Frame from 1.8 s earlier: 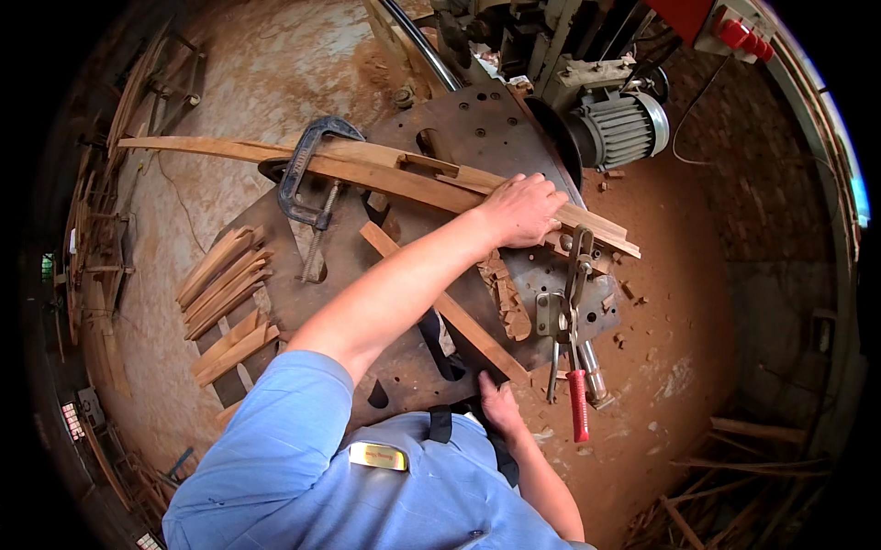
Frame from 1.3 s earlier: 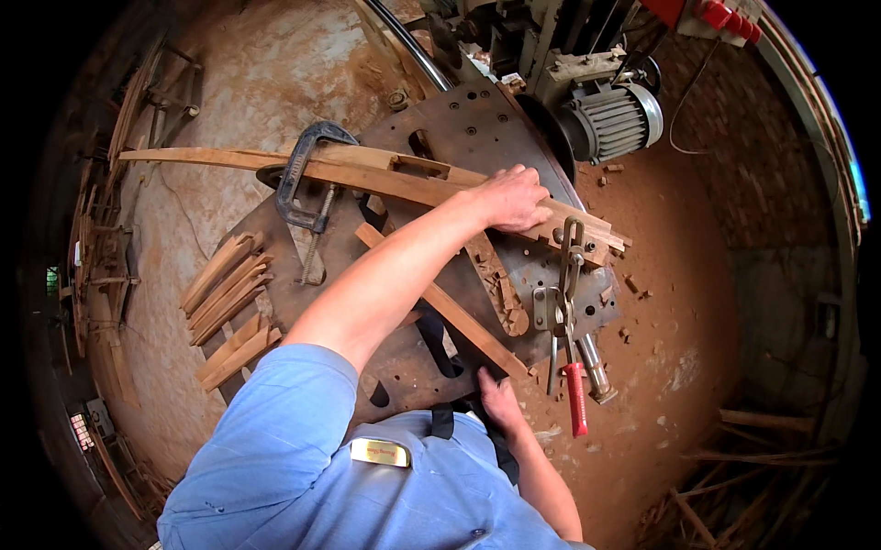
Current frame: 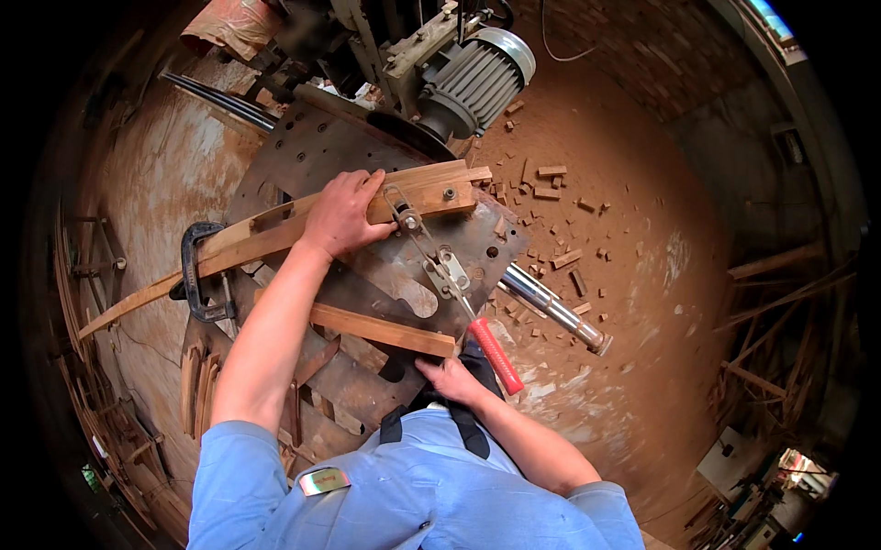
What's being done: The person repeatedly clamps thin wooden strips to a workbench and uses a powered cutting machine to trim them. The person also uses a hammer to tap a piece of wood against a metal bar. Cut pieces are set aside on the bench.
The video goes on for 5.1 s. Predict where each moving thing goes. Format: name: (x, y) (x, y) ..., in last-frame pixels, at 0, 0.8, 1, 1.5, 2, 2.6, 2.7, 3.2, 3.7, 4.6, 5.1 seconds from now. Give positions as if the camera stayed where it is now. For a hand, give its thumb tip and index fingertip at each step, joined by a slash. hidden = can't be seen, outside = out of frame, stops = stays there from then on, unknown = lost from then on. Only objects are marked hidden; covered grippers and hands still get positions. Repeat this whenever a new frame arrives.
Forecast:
curved wooden strip: (392, 186) (393, 181) (396, 179) (388, 178) (388, 184) (311, 79) (273, 117) (299, 256) (294, 192) (405, 188) (382, 188)
left hand: (387, 224)/(381, 172) (382, 221)/(378, 171) (382, 220)/(380, 170) (388, 218)/(381, 167) (394, 209)/(375, 176) (313, 81)/(325, 92) (231, 87)/(289, 88) (290, 254)/(229, 199) (295, 210)/(293, 176) (410, 181)/(414, 174) (388, 184)/(393, 174)
right hand: (415, 361)/(416, 344) (411, 353)/(412, 331) (410, 354)/(417, 330) (412, 354)/(421, 338) (420, 363)/(421, 353) (422, 416)/(442, 399) (413, 421)/(427, 396) (363, 337)/(380, 301) (380, 378)/(390, 332) (404, 396)/(410, 369) (417, 405)/(425, 385)

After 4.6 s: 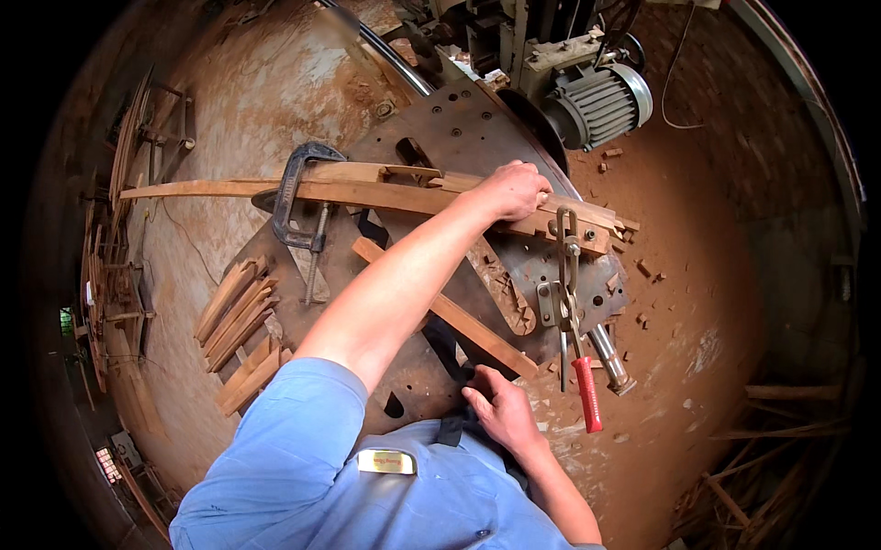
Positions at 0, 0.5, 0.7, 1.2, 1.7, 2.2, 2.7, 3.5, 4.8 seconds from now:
curved wooden strip: (534, 201) (517, 193) (521, 191) (515, 188) (515, 185) (511, 183) (514, 183) (517, 183) (272, 333)
sliding metal table with jig and clamps: (416, 264) (416, 264) (453, 261) (433, 251) (422, 244) (415, 241) (406, 235) (426, 242) (420, 275)
left hand: (542, 197)/(546, 192) (528, 193)/(534, 184) (514, 233)/(533, 185) (507, 225)/(527, 180) (503, 222)/(525, 179) (500, 220)/(524, 177) unknown
right hand: (465, 391)/(477, 368) (470, 403)/(480, 386) (474, 388)/(480, 402) (471, 357)/(475, 341) (461, 353)/(480, 330) (462, 350)/(476, 328) (461, 348)/(481, 324) (480, 348)/(479, 337) (509, 355)/(498, 350)

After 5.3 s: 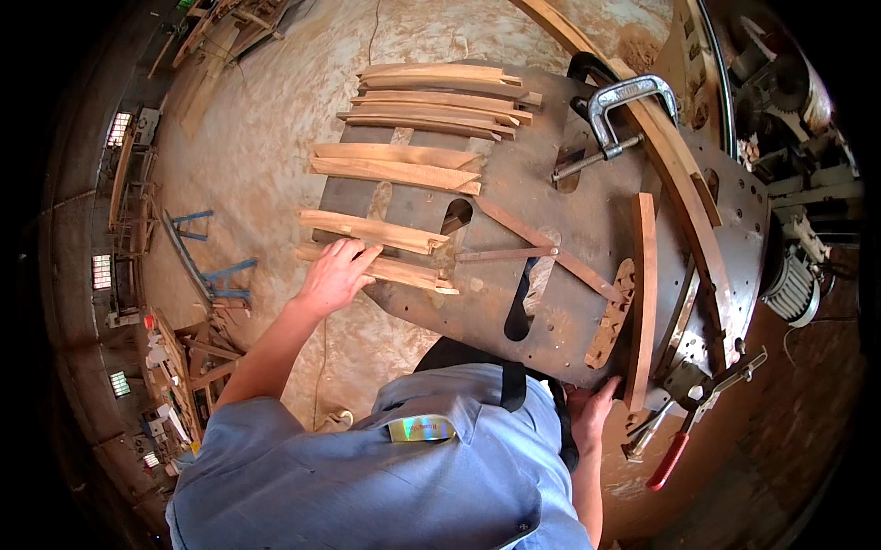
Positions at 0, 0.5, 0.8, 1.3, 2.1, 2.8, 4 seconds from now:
curved wooden strip: (396, 173) (396, 174) (398, 154) (643, 160) (723, 302) (726, 303) (728, 294)
sliding metal table with jig and clamps: (551, 227) (551, 227) (551, 227) (551, 227) (551, 227) (577, 231) (595, 213)
left hand: (367, 280)/(376, 247) (375, 189)/(379, 161) (368, 195)/(378, 171) (611, 167)/(633, 136) (722, 313)/(735, 304) (694, 313)/(736, 295) (699, 298)/(738, 288)
right hand: (621, 373)/(602, 350) (619, 376)/(602, 354) (608, 371)/(589, 355) (594, 364)/(584, 349) (586, 368)/(581, 355) (578, 356)/(574, 347) (586, 343)/(590, 331)

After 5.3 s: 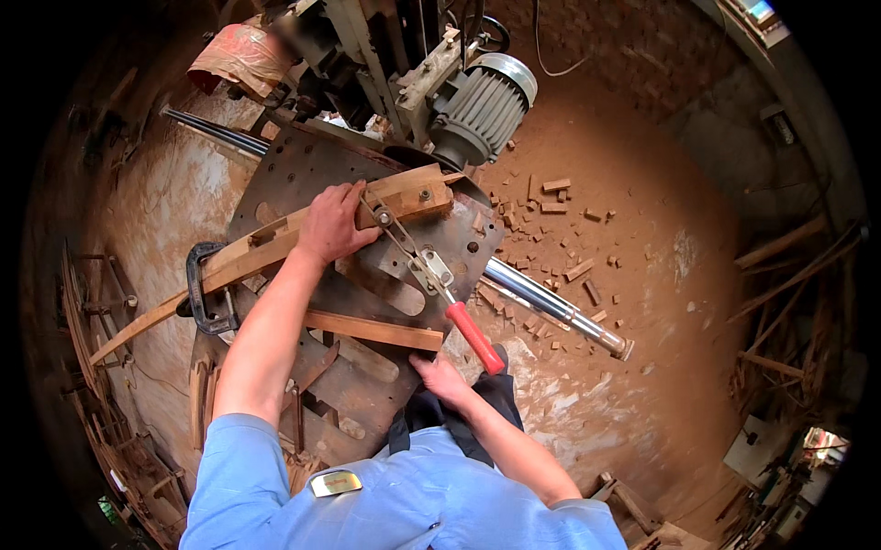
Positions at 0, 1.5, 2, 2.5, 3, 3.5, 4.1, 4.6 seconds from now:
curved wooden strip: (374, 191) (247, 177) (286, 246) (363, 196) (381, 197) (374, 198) stops
sliding metal table with jig and clamps: (344, 282) (306, 286) (306, 286) (306, 286) (306, 286) (306, 286) (344, 282) (344, 282)
left hand: (372, 230)/(362, 182) (211, 142)/(246, 132) (291, 272)/(248, 207) (367, 207)/(360, 183) (389, 198)/(387, 191) (377, 208)/(372, 186) (376, 236)/(366, 188) (374, 235)/(364, 187)
right hand: (409, 354)/(414, 338) (364, 442)/(364, 366) (376, 316)/(371, 251) (417, 371)/(434, 304) (410, 417)/(410, 375) (424, 416)/(437, 405) (412, 370)/(413, 361) (406, 372)/(412, 357)

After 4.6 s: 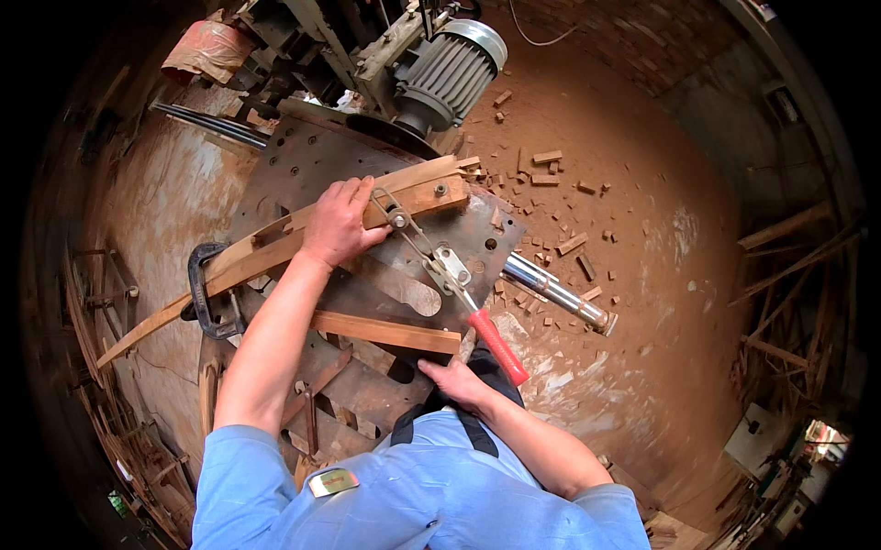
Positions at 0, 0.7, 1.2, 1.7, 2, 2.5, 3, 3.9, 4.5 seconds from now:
curved wooden strip: (381, 186) (382, 181) (380, 180) (378, 179) (374, 181) (383, 186) (372, 169) (292, 467) (315, 469)
sliding metal table with jig and clamps: (352, 278) (348, 273) (346, 271) (340, 266) (344, 265) (354, 278) (355, 280) (372, 302) (372, 302)
left hand: (381, 228)/(370, 179) (378, 226)/(366, 176) (380, 225)/(367, 176) (379, 223)/(366, 174) (380, 220)/(367, 173) (384, 208)/(364, 176) (384, 165)/(364, 158) (296, 488)/(274, 475) (276, 477)/(261, 465)
right hand: (417, 363)/(420, 346) (415, 356)/(419, 339) (413, 356)/(419, 335) (411, 351)/(417, 331) (416, 350)/(422, 336) (420, 362)/(425, 346) (421, 367)/(426, 349) (450, 342)/(439, 350) (458, 332)/(445, 343)

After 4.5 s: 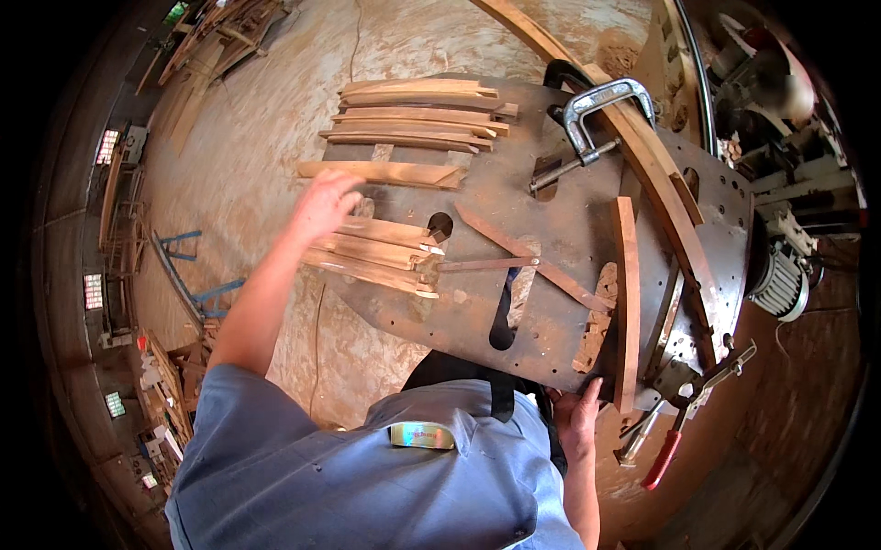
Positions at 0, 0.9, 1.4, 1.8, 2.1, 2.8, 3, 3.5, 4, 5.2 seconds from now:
curved wooden strip: (381, 173) (671, 203) (709, 287) (707, 293) (706, 295) (713, 296) (714, 294) (716, 296) (719, 297) (709, 292)
sliding metal table with jig and clamps: (537, 234) (537, 234) (537, 234) (537, 234) (537, 234) (570, 236) (571, 230) (582, 222) (598, 222) (629, 263)
left hand: (356, 205)/(362, 178) (666, 218)/(693, 204) (710, 316)/(731, 307) (709, 316)/(725, 305) (703, 316)/(714, 298) (687, 309)/(725, 290) (687, 306)/(725, 289) (687, 297)/(724, 284) (690, 297)/(726, 283) (715, 293)/(713, 281)
right hand: (601, 377)/(577, 359) (578, 368)/(569, 354) (571, 369)/(559, 356) (569, 371)/(561, 358) (569, 369)/(551, 359) (565, 358)/(550, 350) (568, 356)/(558, 346) (570, 348)/(572, 334) (577, 347)/(573, 332) (563, 359)/(555, 350)

